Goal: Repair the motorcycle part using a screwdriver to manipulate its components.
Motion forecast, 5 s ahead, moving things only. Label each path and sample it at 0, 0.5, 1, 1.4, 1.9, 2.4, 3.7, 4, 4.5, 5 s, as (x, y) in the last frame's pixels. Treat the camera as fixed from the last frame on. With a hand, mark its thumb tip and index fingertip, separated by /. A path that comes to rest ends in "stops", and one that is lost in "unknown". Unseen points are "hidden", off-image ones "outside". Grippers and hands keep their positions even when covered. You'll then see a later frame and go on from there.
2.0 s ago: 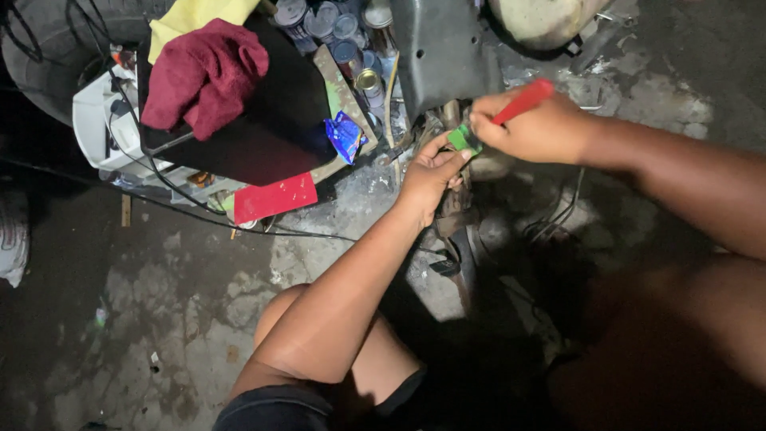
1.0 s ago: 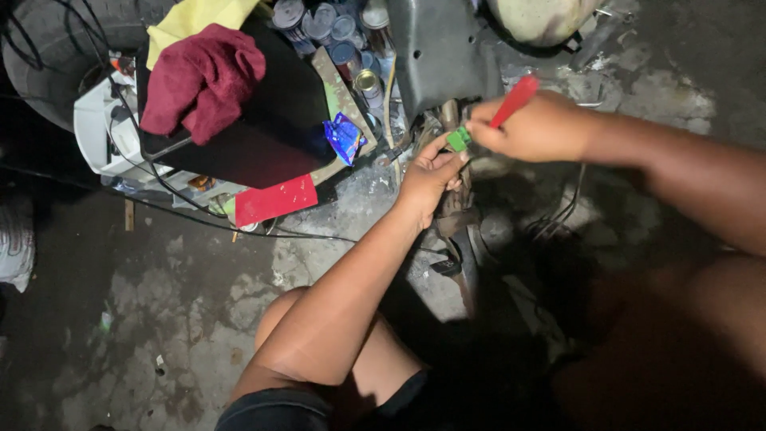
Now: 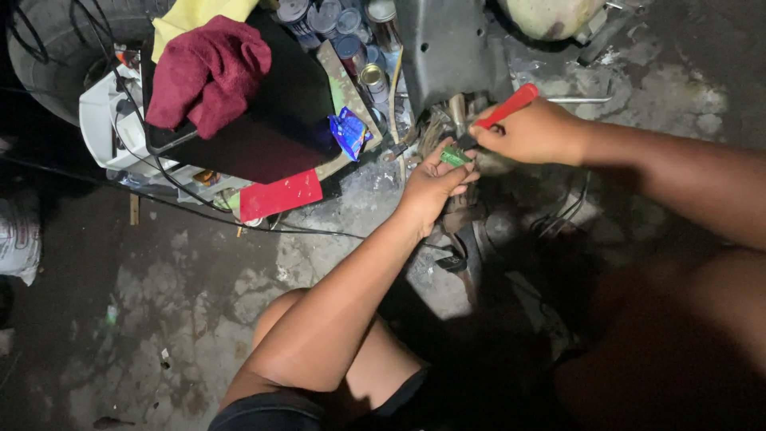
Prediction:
red-handled brush: (498, 115) (488, 136) (483, 145) (487, 148) (488, 148) (483, 155) (491, 147) (486, 149) (489, 143) (486, 160)
green wiring connector: (455, 157) (442, 170) (441, 173) (441, 171) (445, 171) (440, 173) (457, 173) stops
left hand: (471, 168)/(452, 144) (456, 187)/(452, 162) (452, 191)/(453, 165) (454, 188)/(453, 166) (454, 189)/(456, 168) (457, 189)/(458, 167) (449, 167)/(460, 162) (455, 170)/(460, 161) (456, 177)/(456, 165) (456, 177)/(460, 164)
right hand: (483, 144)/(481, 145) (463, 150)/(456, 149) (468, 163)/(461, 158) (466, 163)/(460, 161) (475, 175)/(470, 171) (472, 172)/(462, 166) (470, 161)/(460, 150) (468, 171)/(455, 160) (470, 159)/(463, 155) (474, 175)/(454, 164)

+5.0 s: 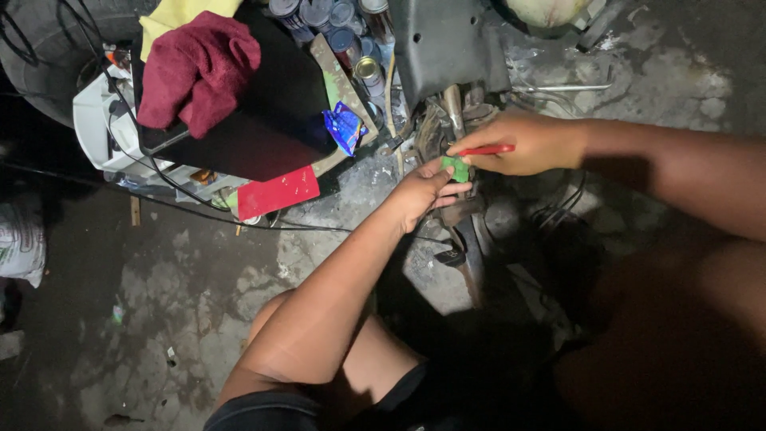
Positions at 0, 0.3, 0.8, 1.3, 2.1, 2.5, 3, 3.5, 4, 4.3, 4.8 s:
red-handled brush: (481, 151) (485, 151) (494, 169) (502, 138) (486, 138) (485, 142) (495, 113) (489, 110) (478, 137) stops
green wiring connector: (455, 169) (456, 168) (453, 167) (453, 165) (458, 167) (454, 168) (442, 172) (436, 173) (432, 170) stops
left hand: (453, 169)/(457, 156) (451, 168)/(455, 157) (448, 169)/(449, 158) (450, 168)/(453, 157) (451, 166)/(457, 155) (447, 166)/(453, 156) (435, 165)/(444, 161) (448, 180)/(440, 164) (438, 178)/(438, 162) (429, 175)/(441, 164) (427, 173)/(439, 163)
right hand: (470, 167)/(449, 157) (473, 155)/(452, 155) (482, 183)/(464, 178) (480, 167)/(476, 172) (465, 154)/(456, 144) (473, 159)/(478, 155) (473, 136)/(473, 133) (477, 114)/(462, 103) (469, 145)/(458, 145) (466, 150)/(462, 160) (466, 147)/(454, 150)

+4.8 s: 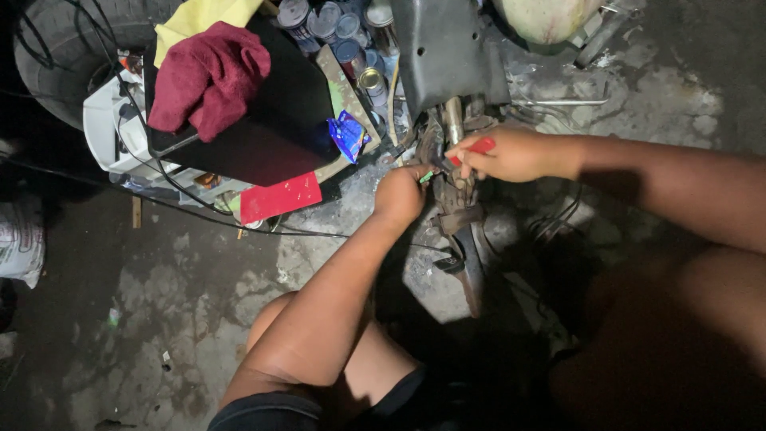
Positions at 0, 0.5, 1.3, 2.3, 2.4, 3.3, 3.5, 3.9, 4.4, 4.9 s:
red-handled brush: (472, 151) (481, 157) (480, 165) (486, 176) (487, 176) (481, 162) (481, 125) (468, 134) (469, 142) (468, 113)
green wiring connector: (427, 177) (435, 179) (444, 184) (452, 175) (453, 174) (453, 177) (450, 181) (444, 178) (442, 176) (437, 160)
left hand: (425, 181)/(437, 172) (441, 187)/(435, 174) (449, 160)/(442, 165) (443, 155)/(445, 159) (440, 156)/(442, 159) (453, 166)/(448, 162) (455, 181)/(447, 169) (462, 188)/(456, 182) (457, 185)/(453, 180) (455, 171)/(438, 172)
right hand: (463, 156)/(452, 159) (470, 165)/(478, 190) (480, 177)/(473, 179) (455, 166)/(457, 178) (456, 165)/(459, 177) (460, 151)/(473, 186) (461, 107)/(472, 156) (455, 138)/(443, 138) (450, 156)/(449, 157) (466, 114)/(442, 108)

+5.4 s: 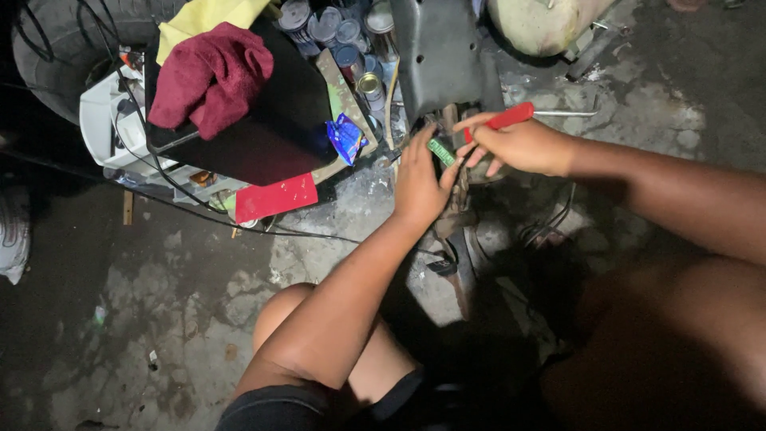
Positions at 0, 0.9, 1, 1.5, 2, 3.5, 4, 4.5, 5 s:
red-handled brush: (492, 123) (496, 136) (500, 130) (489, 136) (491, 143) outside (752, 121) (585, 75) (567, 81)
green wiring connector: (440, 152) (456, 147) (457, 145) (454, 149) (453, 150) (421, 192) stops
left hand: (458, 161)/(433, 124) (466, 163)/(451, 111) (472, 161)/(450, 109) (462, 168)/(453, 115) (461, 166)/(446, 112) (447, 240)/(433, 201) (453, 226)/(438, 199) (439, 201)/(456, 188) (413, 176)/(424, 175)
right hand: (475, 131)/(458, 129) (468, 153)/(459, 146) (474, 140)/(463, 133) (467, 153)/(463, 158) (461, 159)/(465, 151) outside (722, 114)/(618, 159) (577, 56)/(537, 90) (552, 78)/(548, 116)

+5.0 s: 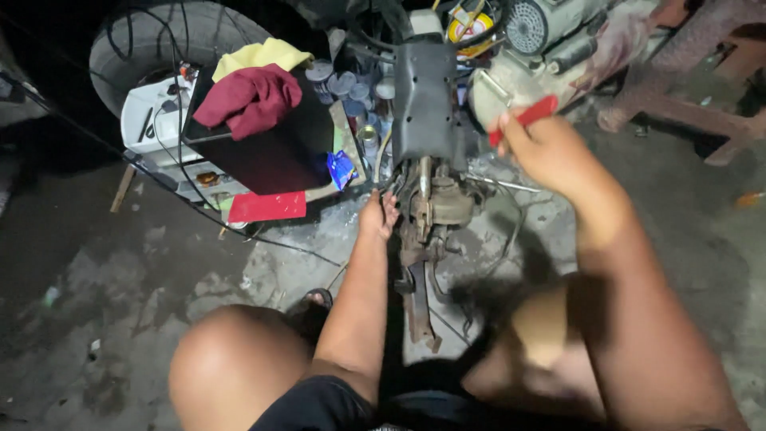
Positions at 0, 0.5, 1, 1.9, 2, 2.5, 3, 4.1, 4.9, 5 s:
red-handled brush: (515, 123) (484, 164) (453, 153) (460, 156) (460, 158) (468, 155) (464, 149) (460, 187) (472, 184) (475, 183)
metal steering shaft with universal joint: (425, 213) (425, 213) hidden hidden hidden hidden hidden (437, 198) stops
left hand: (377, 190)/(385, 193) (384, 189)/(400, 183) (427, 174)/(426, 160) (425, 162)/(438, 155) (425, 164)/(439, 157) (424, 163)/(439, 156) (425, 161)/(438, 156) (451, 218)/(437, 210) (453, 221)/(443, 226) (453, 218)/(442, 226)
right hand: (506, 117)/(499, 146) (479, 170)/(475, 179) (442, 154)/(433, 146) (451, 156)/(445, 146) (458, 160)/(450, 153) (457, 157)/(466, 161) (452, 149)/(459, 154) (453, 190)/(460, 207) (465, 189)/(489, 206) (469, 191)/(489, 202)

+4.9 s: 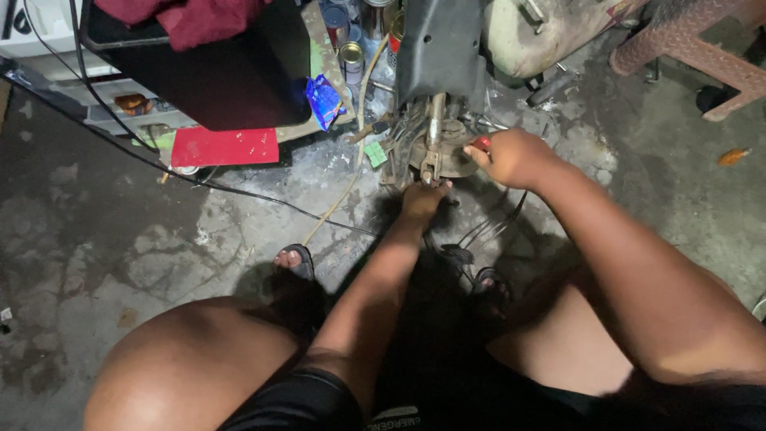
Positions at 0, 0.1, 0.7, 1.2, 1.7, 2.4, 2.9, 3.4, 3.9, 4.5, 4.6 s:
red-handled brush: (478, 145) (481, 144) (476, 144) (454, 154) (456, 154) (453, 155) (463, 159) (459, 157) (454, 168) (460, 161) (459, 161)
left hand: (450, 184)/(439, 189) (451, 181)/(438, 189) (446, 179)/(441, 186) (442, 183)/(431, 177) (443, 181)/(423, 178) (445, 180)/(432, 191) (446, 185)/(428, 192) (442, 188)/(429, 195) (438, 184)/(429, 189) (431, 192)/(427, 194) (428, 193)/(424, 193)
right hand: (469, 152)/(497, 171) (474, 153)/(495, 166) (474, 155)/(483, 160) (452, 162)/(442, 151) (451, 156)/(443, 147) (445, 159)/(437, 150) (461, 164)/(462, 161) (456, 163)/(459, 163) (449, 172)/(444, 167) (452, 168)/(482, 182) (455, 166)/(486, 185)

